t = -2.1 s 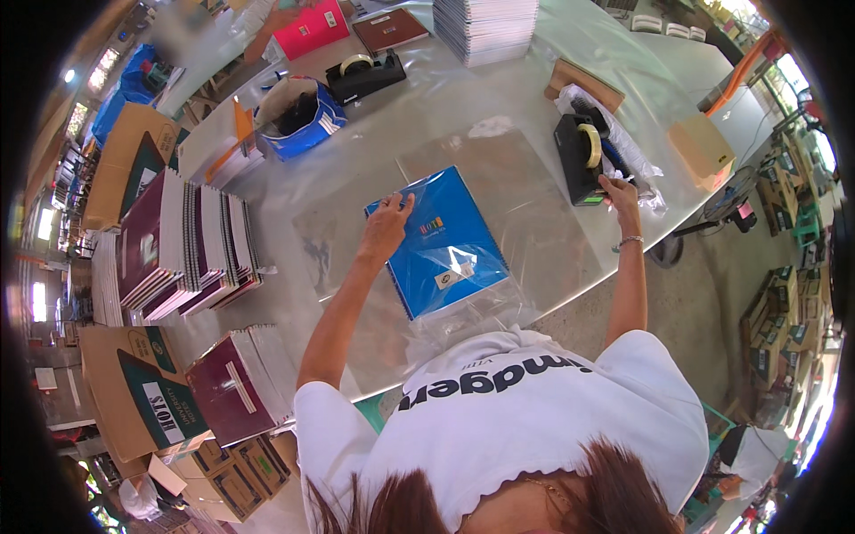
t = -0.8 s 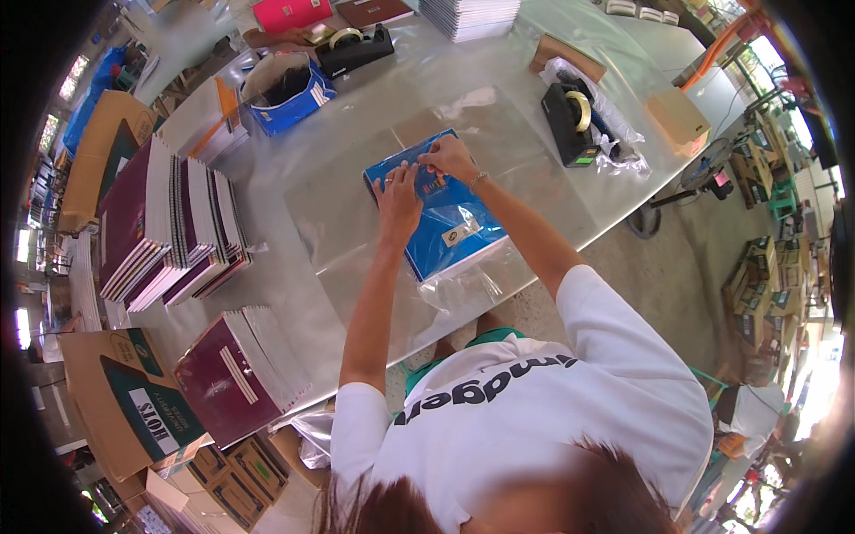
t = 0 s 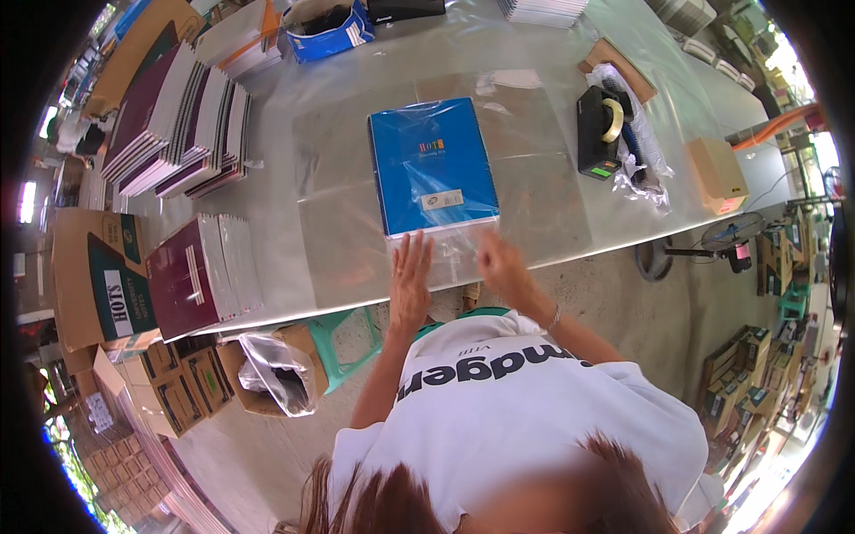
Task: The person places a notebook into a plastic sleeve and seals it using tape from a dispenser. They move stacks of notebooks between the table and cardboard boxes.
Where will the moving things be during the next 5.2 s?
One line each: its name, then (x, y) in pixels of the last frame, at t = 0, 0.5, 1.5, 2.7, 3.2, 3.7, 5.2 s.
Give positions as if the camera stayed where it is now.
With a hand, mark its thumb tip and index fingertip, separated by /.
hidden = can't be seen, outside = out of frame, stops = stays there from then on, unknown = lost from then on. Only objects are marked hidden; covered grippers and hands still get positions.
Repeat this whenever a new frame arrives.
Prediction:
left hand: (417, 274)/(429, 240) (354, 264)/(345, 236) (410, 244)/(402, 196) (419, 257)/(437, 234) (431, 263)/(436, 235) (419, 247)/(421, 231) (428, 208)/(426, 210)
right hand: (485, 255)/(474, 230) (532, 235)/(525, 204) (478, 230)/(467, 187) (472, 256)/(457, 236) (465, 260)/(457, 247) (450, 245)/(444, 237) (609, 146)/(607, 153)

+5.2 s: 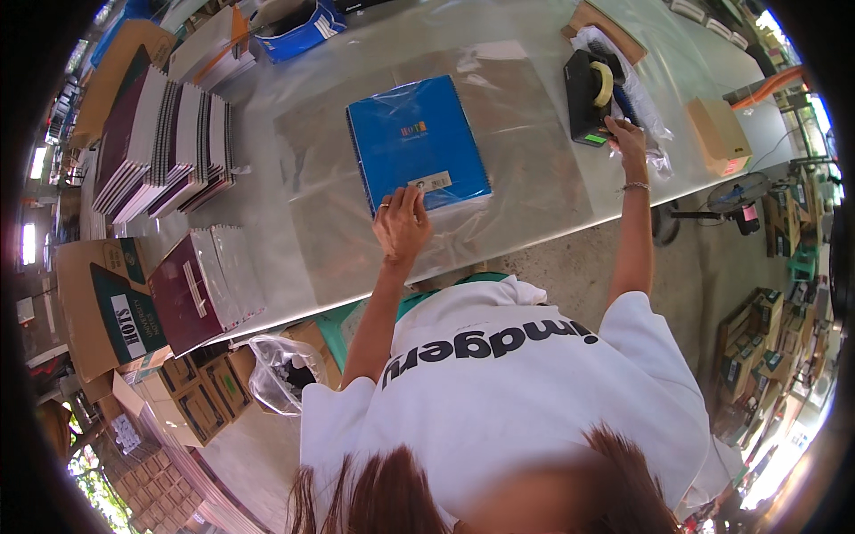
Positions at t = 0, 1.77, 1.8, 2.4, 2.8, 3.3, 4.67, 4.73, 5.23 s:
plastic-wrapped notebook bundle with blue and maroon covers: (417, 147) (417, 147) (417, 147) (421, 147) (421, 141) (187, 300) (187, 297) (184, 297) (157, 304)
left hand: (419, 194)/(417, 196) (428, 223)/(418, 192) (428, 223)/(417, 192) (404, 218)/(428, 206) (372, 227)/(430, 194) (177, 386)/(176, 329) (208, 337)/(205, 316) (202, 341)/(199, 318) (169, 394)/(162, 380)
right hand: (604, 113)/(603, 121) (435, 183)/(452, 168) (436, 183)/(454, 167) (394, 77)/(407, 77) (390, 77)/(392, 74) (218, 209)/(163, 208) (230, 289)/(234, 267) (224, 289)/(228, 268) (196, 165)/(206, 153)

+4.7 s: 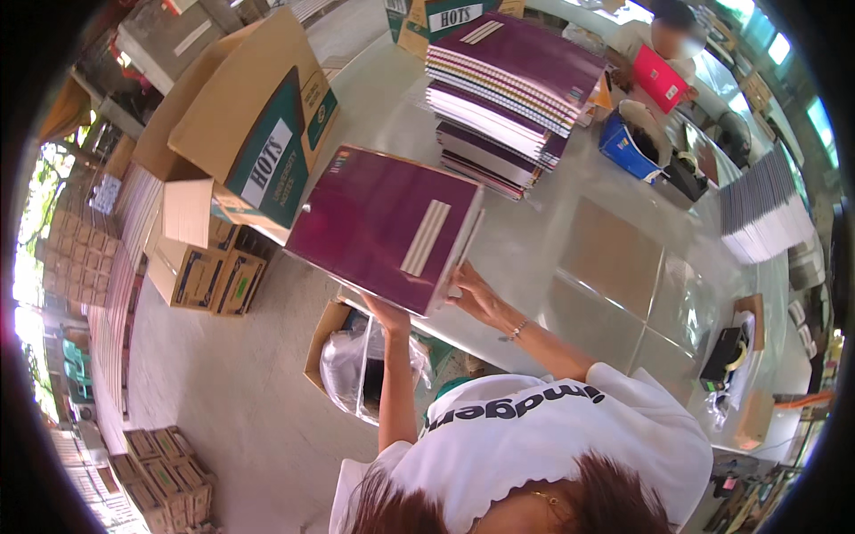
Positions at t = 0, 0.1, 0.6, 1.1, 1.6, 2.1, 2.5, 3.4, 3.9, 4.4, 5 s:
plastic-wrapped notebook bundle with blue and maroon covers: (386, 228) (382, 223) (354, 195) stops
stack of spiral notebooks with blue and maroon covers: (516, 67) (516, 67) (516, 67) (530, 60) (537, 127) (598, 201) (670, 312) (639, 347) (649, 333) (649, 320) (641, 320)
left hand: (363, 281)/(378, 260) (351, 276)/(368, 254) (284, 295)/(273, 264) (527, 139)/(538, 93) (506, 145)/(486, 109) (580, 228)/(583, 176) (632, 326)/(628, 288) (612, 360)/(613, 344) (612, 345)/(612, 320) (635, 310)/(614, 296) (622, 308)/(602, 296)
right hand: (452, 279)/(448, 255) (445, 272)/(441, 249) (547, 169)/(544, 163) (593, 76)/(578, 83) (576, 196)/(574, 167) (638, 217)/(680, 194) (678, 346)/(703, 318) (641, 376)/(645, 362) (655, 368)/(667, 348) (672, 337)/(656, 329) (664, 333)/(655, 330)

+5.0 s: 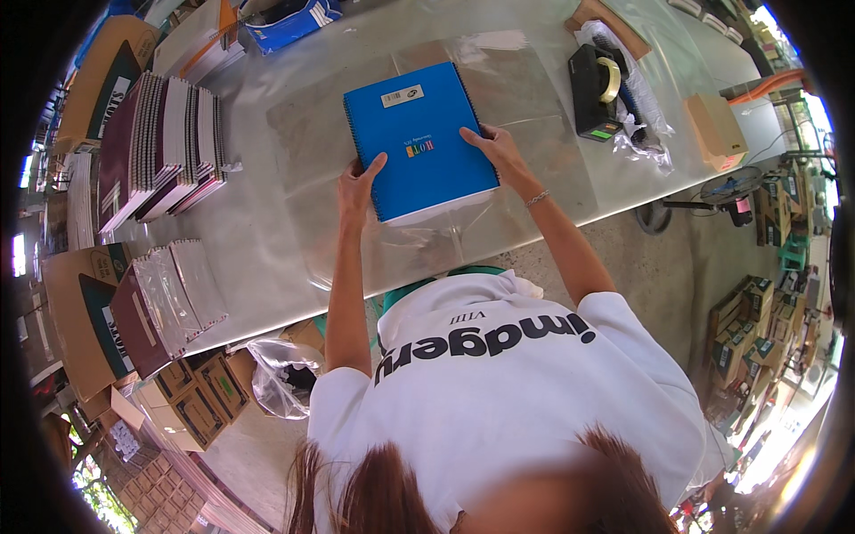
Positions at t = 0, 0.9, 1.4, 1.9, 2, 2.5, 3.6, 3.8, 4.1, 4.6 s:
clear plastic wrapping sheet: (425, 176) (431, 172) (433, 160) (425, 158) (426, 157) (429, 157) (424, 159) (426, 151) (429, 156) (427, 159)
left hand: (384, 155)/(372, 156) (325, 178)/(295, 188) (310, 199)/(287, 199) (298, 202)/(296, 207) (298, 203)/(296, 207) (304, 210)/(299, 215) (342, 135)/(346, 149) (371, 125)/(377, 145) (412, 130)/(412, 143) (401, 157)/(408, 150)
right hand: (463, 129)/(466, 130) (530, 133)/(551, 124) (542, 134)/(559, 127) (543, 133)/(556, 128) (545, 129)/(558, 126) (560, 125)/(563, 125) (470, 94)/(467, 100) (445, 106)/(446, 117) (431, 119)/(435, 133) (431, 119)/(435, 133)

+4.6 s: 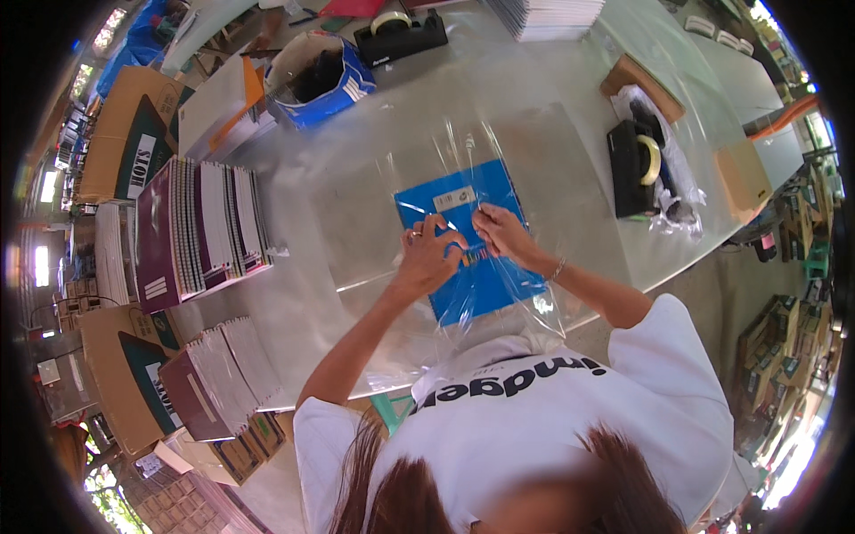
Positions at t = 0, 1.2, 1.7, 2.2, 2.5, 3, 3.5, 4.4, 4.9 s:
left hand: (451, 255)/(457, 245) (492, 271)/(467, 203) (484, 272)/(456, 195) (449, 245)/(437, 216) (450, 242)/(438, 212) (444, 242)/(432, 213) (453, 248)/(437, 218) (398, 171)/(365, 139) (378, 151)/(366, 132)
right hand: (479, 216)/(483, 231) (474, 213)/(475, 220) (482, 252)/(463, 221) (468, 244)/(461, 205) (651, 189)/(664, 188) (648, 195)/(643, 199) (578, 221)/(578, 222) (445, 191)/(461, 176) (469, 121)/(474, 95)

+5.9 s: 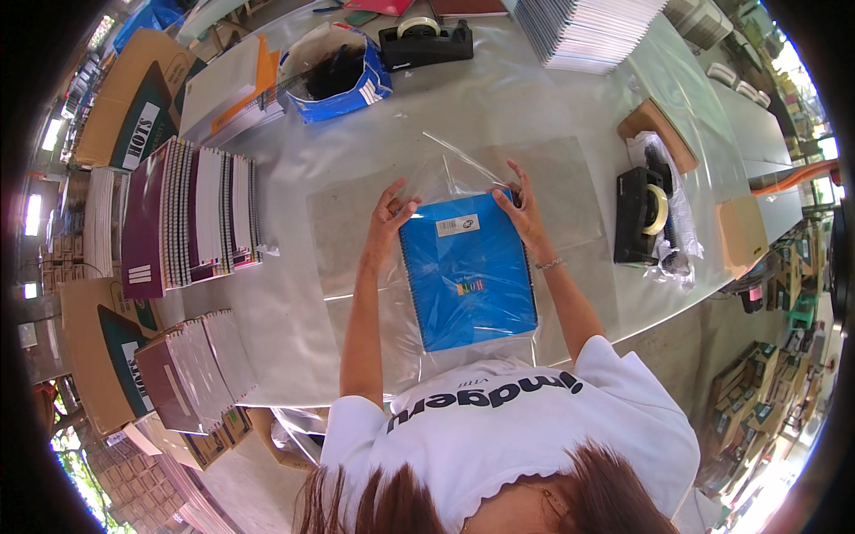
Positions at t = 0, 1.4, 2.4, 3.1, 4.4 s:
left hand: (415, 205)/(404, 181) (418, 206)/(419, 205) (444, 191)/(428, 195) (491, 212)/(467, 196) (450, 207)/(437, 204)
right hand: (494, 193)/(509, 163) (478, 192)/(479, 195) (477, 188)/(477, 189) (444, 168)/(448, 161) (466, 187)/(462, 173)

